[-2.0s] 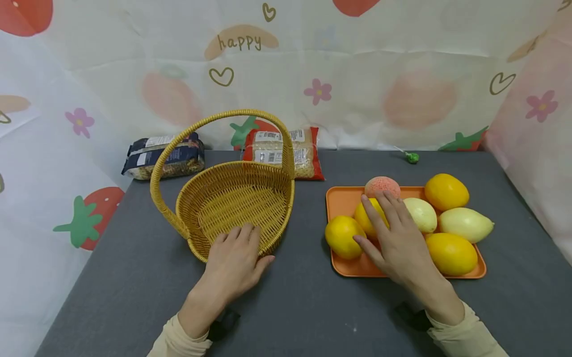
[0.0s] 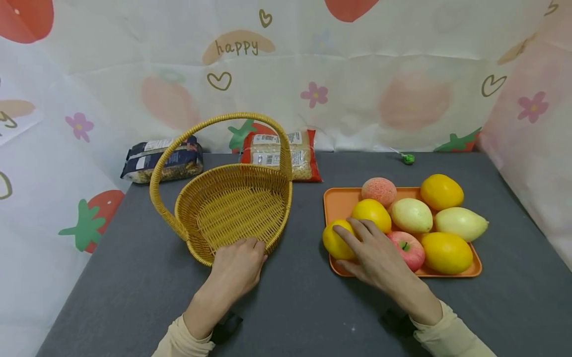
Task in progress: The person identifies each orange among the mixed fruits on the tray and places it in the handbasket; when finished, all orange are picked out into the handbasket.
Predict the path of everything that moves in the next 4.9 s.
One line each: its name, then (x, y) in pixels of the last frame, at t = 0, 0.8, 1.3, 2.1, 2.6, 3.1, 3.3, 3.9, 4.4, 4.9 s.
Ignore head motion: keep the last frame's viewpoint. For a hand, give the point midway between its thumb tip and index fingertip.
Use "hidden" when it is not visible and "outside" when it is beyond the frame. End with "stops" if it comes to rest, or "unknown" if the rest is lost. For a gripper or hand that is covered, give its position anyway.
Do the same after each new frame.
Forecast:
orange: (341, 240) (329, 207) (293, 186) (253, 186) (251, 195) (255, 203) (257, 203) stops
right hand: (329, 242) (320, 212) (286, 195) (247, 193) (246, 198) (248, 203) (250, 204) (251, 202) (254, 199) (255, 198)

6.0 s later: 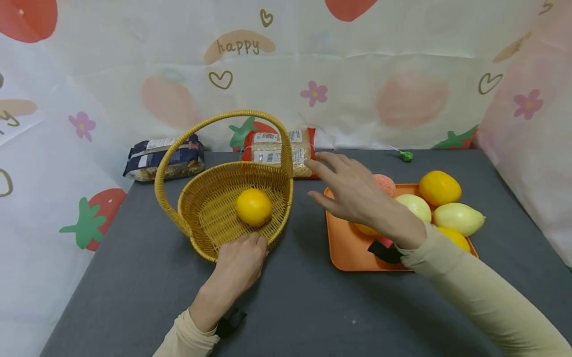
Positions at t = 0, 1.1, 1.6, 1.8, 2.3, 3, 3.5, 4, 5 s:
orange: (455, 239) (455, 239) (455, 239) (455, 239) (440, 249) (442, 249) (444, 240) (428, 214) (314, 182)
right hand: (302, 180) (421, 239) (424, 247) (421, 247) (426, 247) (420, 246) (429, 239) (414, 212) (308, 187)

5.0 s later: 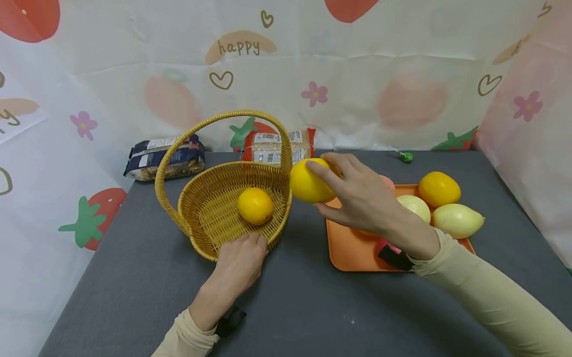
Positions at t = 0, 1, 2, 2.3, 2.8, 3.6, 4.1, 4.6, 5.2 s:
orange: (313, 180) (264, 178) (262, 178) (262, 178) (263, 181) (263, 192) (264, 192) (264, 192) (270, 193)
right hand: (307, 187) (262, 179) (258, 179) (257, 178) (257, 182) (259, 191) (259, 192) (259, 190) (300, 180)

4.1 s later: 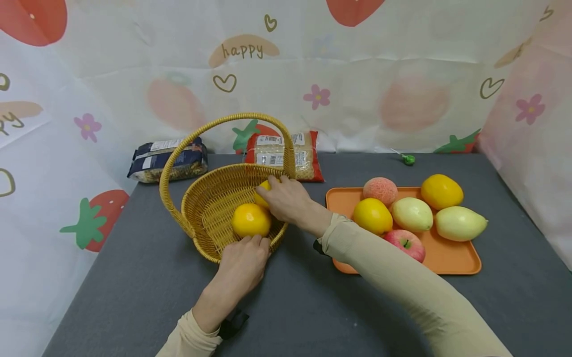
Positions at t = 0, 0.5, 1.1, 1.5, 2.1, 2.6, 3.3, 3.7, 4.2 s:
right hand: (262, 193) (262, 191) (303, 182) (368, 148) (413, 151) (417, 168) (417, 182) stops

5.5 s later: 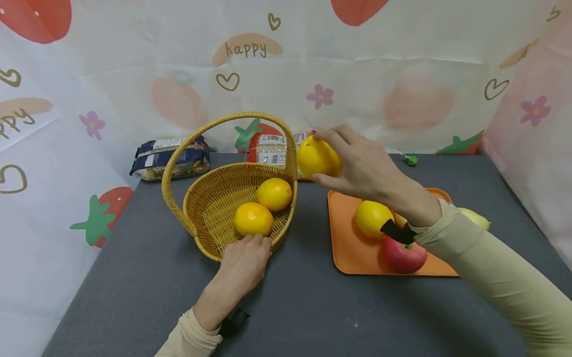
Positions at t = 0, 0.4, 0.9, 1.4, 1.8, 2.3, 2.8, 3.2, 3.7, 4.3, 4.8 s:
orange: (318, 159) (282, 184) (272, 199) (271, 199) (271, 208) (266, 218) stops
right hand: (310, 160) (276, 186) (267, 199) (266, 199) (267, 205) (263, 212) (263, 213) (264, 213) (276, 200) (347, 178) (361, 197)

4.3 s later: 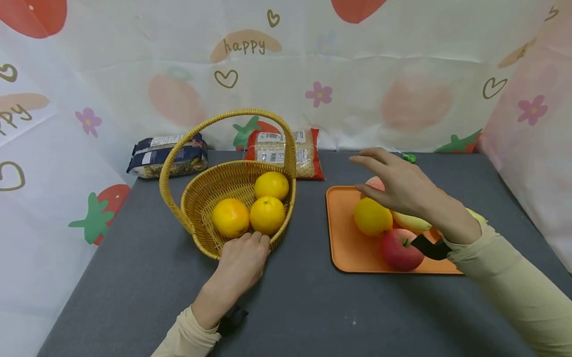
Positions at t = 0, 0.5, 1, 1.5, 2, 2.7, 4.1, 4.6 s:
orange: (373, 216) (373, 216) (370, 218) (370, 218) (370, 218) (346, 191) (253, 178) (212, 197)
right hand: (346, 176) (360, 195) (353, 209) (353, 212) (353, 212) (332, 188) (248, 176) (246, 182)

